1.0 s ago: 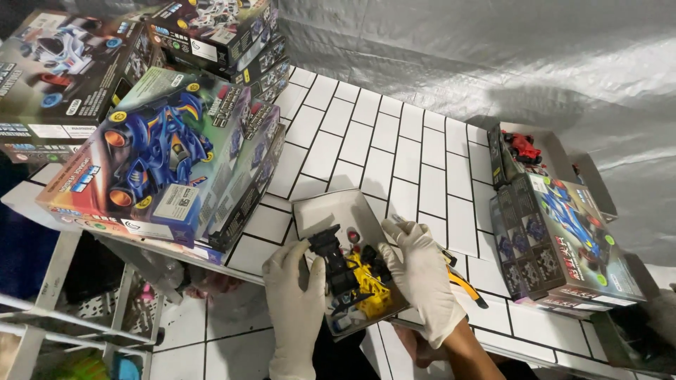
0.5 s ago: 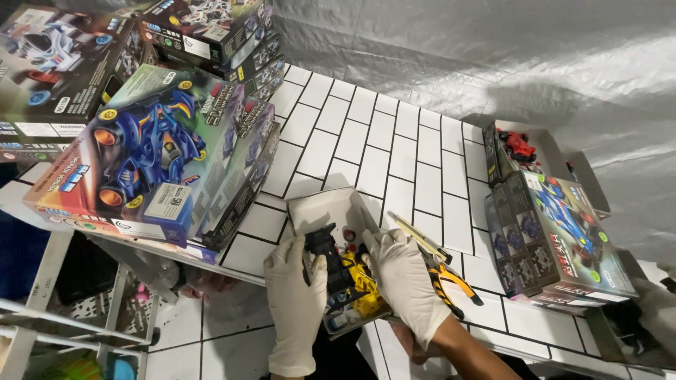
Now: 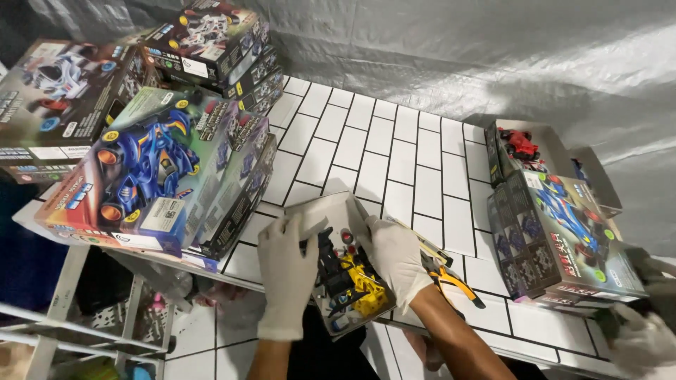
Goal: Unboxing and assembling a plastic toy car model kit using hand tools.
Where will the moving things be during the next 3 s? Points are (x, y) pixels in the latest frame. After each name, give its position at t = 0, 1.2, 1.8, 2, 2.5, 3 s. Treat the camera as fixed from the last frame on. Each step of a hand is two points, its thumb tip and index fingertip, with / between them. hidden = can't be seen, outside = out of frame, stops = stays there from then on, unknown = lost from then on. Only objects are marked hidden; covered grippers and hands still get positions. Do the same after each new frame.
open grey cardboard tray of black and yellow car parts: (340, 264) (338, 261) (342, 260) (347, 256) (336, 261) (327, 326)
flat grey cardboard box lid: hidden hidden hidden (399, 298) (399, 298) (359, 241)
left hand: (314, 236)/(301, 219) (307, 194)/(318, 183) (311, 196)/(302, 184) (300, 222)/(280, 205) (293, 284)/(264, 247) (283, 324)/(274, 292)
right hand: (360, 235)/(369, 231) (365, 236)/(366, 225) (377, 224)/(372, 223) (391, 216)/(378, 216) (384, 213)/(368, 216) (413, 273)/(409, 282)

